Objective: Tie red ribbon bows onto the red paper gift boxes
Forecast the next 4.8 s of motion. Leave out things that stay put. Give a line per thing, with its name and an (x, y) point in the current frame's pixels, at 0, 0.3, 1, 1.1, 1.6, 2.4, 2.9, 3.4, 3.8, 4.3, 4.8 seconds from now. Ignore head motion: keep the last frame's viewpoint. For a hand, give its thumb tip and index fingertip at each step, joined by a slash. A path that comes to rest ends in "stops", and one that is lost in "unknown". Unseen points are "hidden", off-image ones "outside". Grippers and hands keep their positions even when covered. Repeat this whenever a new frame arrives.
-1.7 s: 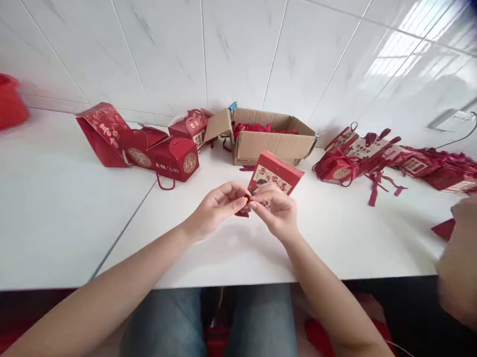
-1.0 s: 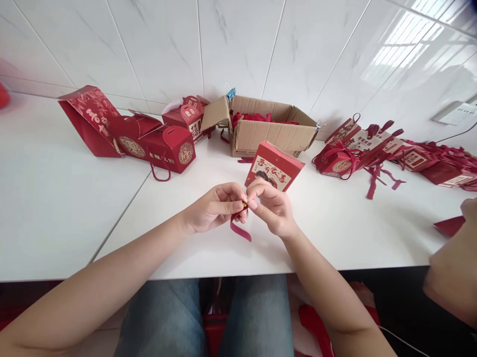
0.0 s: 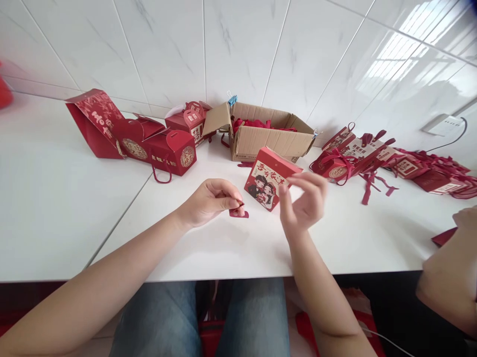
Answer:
red gift box with cartoon couple: (268, 178) (271, 178) (248, 196) (247, 197) (241, 202) (240, 209) (237, 212) (242, 211) (245, 211) (235, 224) (227, 228)
dark red handle strap with gold stud: (238, 211) (239, 209) hidden hidden hidden (240, 198) (223, 194) (226, 196) (226, 196) (222, 202) (230, 222)
left hand: (242, 203)/(237, 202) (247, 206)/(242, 203) (234, 187)/(230, 182) (234, 186)/(230, 181) (234, 182)/(231, 180) (240, 192)/(242, 198) (243, 197)/(227, 176) (241, 197)/(238, 191) (239, 206)/(237, 186) (208, 175)/(201, 169) (233, 209)/(243, 212)
right hand: (279, 185)/(285, 178) (284, 170)/(305, 153) (261, 189)/(272, 181) (259, 192)/(270, 182) (255, 192)/(266, 174) (253, 192)/(257, 194) (242, 204)/(251, 196) (253, 200)/(259, 199) (254, 197)/(262, 198) (243, 220)/(251, 217) (239, 233)/(246, 232)

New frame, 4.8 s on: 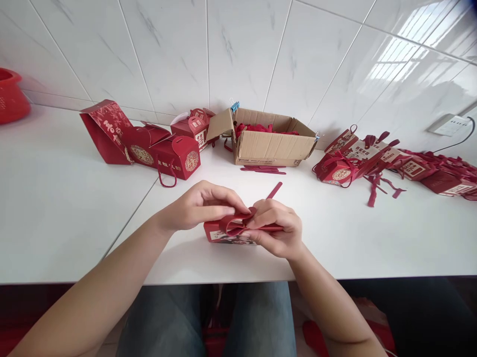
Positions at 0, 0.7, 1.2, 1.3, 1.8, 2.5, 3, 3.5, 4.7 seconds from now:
red gift box with cartoon couple: (231, 230) (242, 221) (242, 219) (242, 219) (250, 208) (247, 200) (244, 199) (239, 205) (248, 209)
dark red handle strap with gold stud: (234, 224) (240, 214) (240, 217) (240, 213) (234, 213) (235, 215) (236, 220) (234, 220) (245, 201)
left hand: (237, 212)/(247, 215) (235, 217)/(252, 206) (234, 225)/(252, 212) (235, 240)/(252, 208) (240, 209)/(245, 212) (240, 202)/(243, 211) (239, 208)/(250, 208) (241, 213)/(248, 216) (245, 202)/(240, 198)
right hand: (243, 235)/(250, 234) (251, 222)/(255, 222) (250, 221)/(256, 222) (251, 219)/(257, 221) (245, 216)/(252, 206) (248, 211)/(246, 205) (255, 212)/(245, 215) (251, 214)/(242, 217) (251, 204)/(253, 201)

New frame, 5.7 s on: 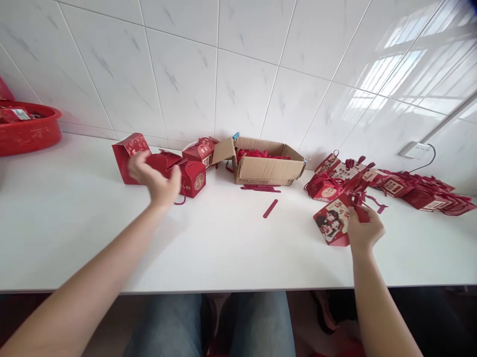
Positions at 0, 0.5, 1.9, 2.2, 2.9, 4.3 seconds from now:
red gift box with cartoon couple: (338, 220) (345, 211) stops
red floral gift box with gold characters: (130, 154) (131, 156) (98, 165) (100, 164) (86, 137) (241, 216)
left hand: (178, 172)/(152, 155) (146, 174)/(104, 162) (101, 178)/(86, 180) (103, 178)/(87, 178) (115, 168)/(92, 164) (229, 202)/(218, 195)
right hand: (348, 207)/(353, 206) (279, 210)/(287, 195) (213, 158)/(220, 152) (215, 162)/(220, 157) (249, 212)/(242, 216) (258, 204)/(260, 192)

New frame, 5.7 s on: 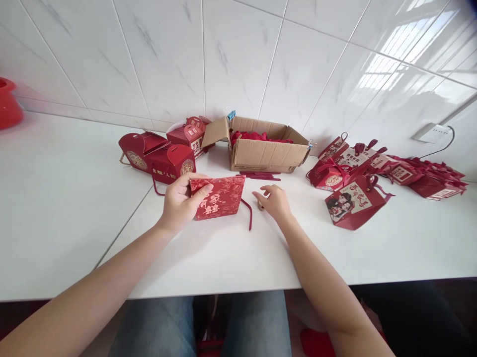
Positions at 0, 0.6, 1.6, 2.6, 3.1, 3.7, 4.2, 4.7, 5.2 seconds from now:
red floral gift box with gold characters: (219, 197) (218, 197) (228, 205) (224, 213) (220, 282) (216, 269) (240, 200) (244, 210) (230, 241)
gold handle strap: (261, 205) (263, 199) (241, 217) (240, 222) (248, 246) (246, 245) (250, 212) (241, 196) (237, 189)
left hand: (213, 185)/(208, 181) (214, 186)/(208, 182) (225, 208)/(229, 202) (236, 222)/(225, 211) (235, 233)/(239, 231) (233, 228)/(231, 228) (254, 231)/(242, 219) (222, 204)/(220, 203) (240, 185)/(235, 152)
right hand: (257, 191)/(261, 190) (262, 187)/(259, 187) (242, 205)/(240, 208) (240, 213)/(241, 211) (240, 238)/(242, 232) (237, 235)/(241, 230) (258, 194)/(265, 200) (264, 194)/(271, 200) (242, 233)/(246, 233)

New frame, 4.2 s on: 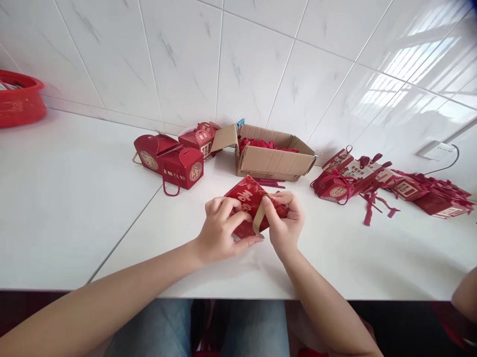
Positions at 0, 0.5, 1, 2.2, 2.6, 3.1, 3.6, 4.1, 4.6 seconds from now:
red floral gift box with gold characters: (249, 204) (255, 214) (247, 240) (236, 236) (235, 238) (240, 233) (249, 219) stops
gold handle strap: (259, 217) (252, 200) (255, 192) (238, 213) (236, 217) (236, 220) (230, 227) (232, 227) (235, 221)
left hand: (260, 236)/(249, 224) (232, 207)/(230, 206) (253, 190)/(251, 158) (244, 220)/(246, 222) (240, 221)/(242, 226) (237, 229)/(244, 220) (241, 226)/(243, 227) (244, 230)/(244, 226) (242, 227)/(242, 204)
right hand: (267, 199)/(274, 206) (273, 200)/(279, 206) (251, 236)/(256, 236) (247, 234)/(252, 234) (248, 236)/(251, 235) (249, 225)/(254, 222) (247, 229)/(246, 218) (248, 230)/(250, 229) (249, 229)/(250, 228)

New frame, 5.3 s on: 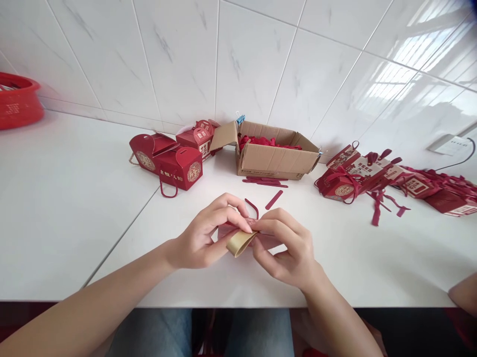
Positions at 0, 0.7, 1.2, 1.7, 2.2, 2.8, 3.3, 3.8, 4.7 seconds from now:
red floral gift box with gold characters: (250, 232) (256, 218) (246, 200) (331, 188) stops
gold handle strap: (239, 242) (268, 189) (248, 170) (351, 168) (351, 164) hidden hidden hidden hidden
red gift box with gold emblem and red cord: (181, 168) (181, 168) (181, 168) (179, 163) (211, 181) (223, 189) (224, 190) (224, 191) (233, 214)
red satin ribbon: hidden hidden hidden hidden hidden hidden (304, 187) (275, 233) (270, 218)
flat dark red strap: (274, 200) (274, 200) (274, 200) (274, 200) (274, 200) (274, 200) (274, 200) (256, 191) hidden
left hand: (241, 236)/(251, 234) (246, 220)/(243, 196) (234, 204)/(229, 184) (190, 171)/(146, 146) (209, 187)/(193, 157) (213, 192)/(211, 165) (214, 192)/(211, 165) (221, 210)/(214, 166) (233, 209)/(235, 183)
right hand: (257, 237)/(249, 227) (268, 203)/(271, 199) (257, 209)/(260, 190) (323, 191)/(342, 195) (274, 189)/(285, 176) (261, 122)/(263, 127) (318, 145)/(313, 149) (257, 197)/(264, 199) (276, 188)/(283, 199)

